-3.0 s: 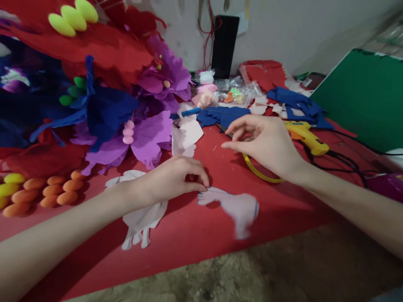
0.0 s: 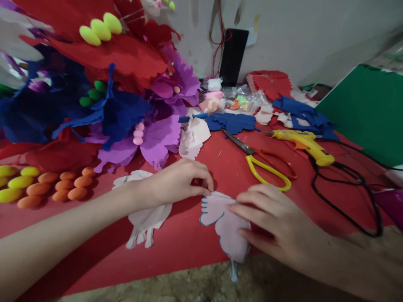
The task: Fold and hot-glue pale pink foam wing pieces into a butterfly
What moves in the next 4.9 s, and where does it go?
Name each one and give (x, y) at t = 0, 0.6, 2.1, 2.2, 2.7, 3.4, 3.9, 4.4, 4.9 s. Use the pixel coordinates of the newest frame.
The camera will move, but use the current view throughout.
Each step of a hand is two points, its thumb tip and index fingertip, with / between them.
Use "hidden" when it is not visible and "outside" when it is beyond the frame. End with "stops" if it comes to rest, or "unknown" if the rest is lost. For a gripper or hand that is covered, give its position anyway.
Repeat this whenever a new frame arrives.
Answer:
pale pink wing with blue outline: (227, 222) (230, 218) (228, 209) (228, 209) (224, 212) stops
thin metal wire: (220, 196) (222, 195) hidden hidden (221, 210) (217, 205) (217, 206) (219, 206) (221, 204)
left hand: (208, 193)/(211, 196) (212, 191)/(212, 195) (213, 243)/(224, 178) (209, 239)/(222, 177) (213, 234)/(222, 176) (213, 231)/(227, 178) (213, 227)/(225, 181) (216, 230)/(225, 184) (221, 232)/(230, 185)
right hand: (238, 225)/(228, 215) (262, 224)/(238, 220) (242, 198)/(243, 193) (245, 199)/(240, 199) (235, 223)/(224, 200) (235, 223)/(226, 201) stops

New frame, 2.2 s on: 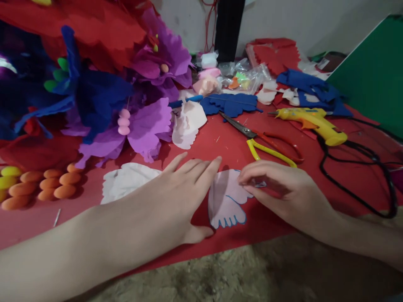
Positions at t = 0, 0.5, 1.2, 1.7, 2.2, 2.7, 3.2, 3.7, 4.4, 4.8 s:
left hand: (208, 230)/(220, 165) (213, 224)/(220, 164) (213, 221)/(225, 165) (212, 218)/(224, 169) (215, 221)/(224, 172) (220, 223)/(229, 173) (220, 219)/(228, 172) (220, 226)/(227, 175) (217, 224)/(226, 179) (215, 227)/(224, 179)
right hand: (246, 188)/(240, 188) (235, 213)/(223, 189) (235, 213)/(225, 191) (235, 213)/(225, 192) (236, 212)/(226, 191) (236, 213)/(226, 192) (236, 211)/(226, 192) (235, 213)/(227, 196) (311, 124)/(321, 131) (315, 120)/(329, 125)

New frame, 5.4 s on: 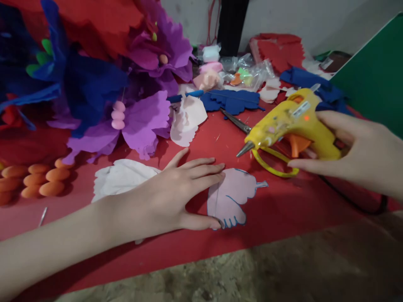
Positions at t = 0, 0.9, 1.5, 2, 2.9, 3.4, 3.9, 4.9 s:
yellow hot glue gun: (295, 122) (280, 159) (271, 167) (275, 160) (286, 146) hidden hidden (279, 159)
left hand: (219, 230)/(226, 178) (218, 230)/(224, 161) stops
right hand: (293, 166)/(296, 129) (271, 185)/(284, 163) (269, 191)/(280, 170) (272, 187)/(286, 165) (278, 171)/(291, 151) unknown

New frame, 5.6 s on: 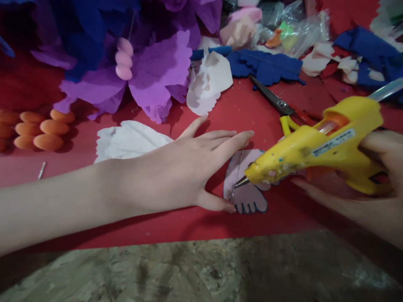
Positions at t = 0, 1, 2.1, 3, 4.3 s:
yellow hot glue gun: (327, 143) (334, 134) (333, 138) (326, 138) (374, 96)
right hand: (294, 179)/(325, 150) (295, 174)/(337, 132) (291, 178)/(328, 137) (297, 173)/(328, 134) (348, 108)/(368, 114)

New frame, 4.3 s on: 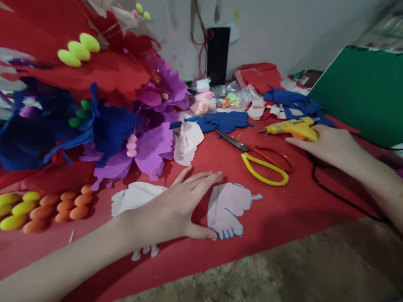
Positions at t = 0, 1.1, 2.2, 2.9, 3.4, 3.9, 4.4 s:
plain pale pink wing: (187, 143) (185, 118) (220, 163) (230, 212) (224, 206) stops
yellow hot glue gun: (297, 128) (301, 136) stops
left hand: (218, 240)/(224, 181) (202, 191)/(220, 187) (203, 178)/(208, 180) (207, 224)/(216, 225) (201, 213)/(209, 218) (200, 213)/(207, 219) (201, 217)/(207, 220)
right hand: (284, 139)/(301, 139) (201, 120)/(197, 117) (234, 140)/(211, 169) (223, 189)/(232, 195) (223, 183)/(227, 189) stops

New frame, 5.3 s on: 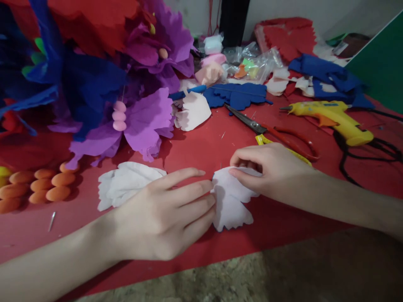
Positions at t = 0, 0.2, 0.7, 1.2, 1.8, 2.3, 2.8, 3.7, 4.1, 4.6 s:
pale pink wing with blue outline: hidden hidden hidden hidden hidden hidden hidden (254, 191) (240, 202) (243, 206)
plain pale pink wing: (232, 198) (232, 197) (234, 197) (233, 197) (234, 197) (235, 197) (232, 198) (247, 188) (235, 198) (229, 205)
left hand: (208, 213)/(210, 212) (208, 213)/(210, 216) (210, 226)/(227, 214) (215, 259)/(237, 209) (211, 271)/(236, 210) (217, 278)/(235, 213) (220, 199)/(226, 156) (241, 186)/(205, 207) (238, 180)/(222, 206) (235, 179)/(235, 199)
right hand: (233, 171)/(236, 176) (233, 171)/(236, 176) (233, 170)/(236, 174) (233, 170)/(236, 174) (235, 166)/(234, 168) (237, 166)/(236, 164) (238, 168)/(236, 168) (245, 162)/(245, 166) (241, 157)/(241, 164) unknown

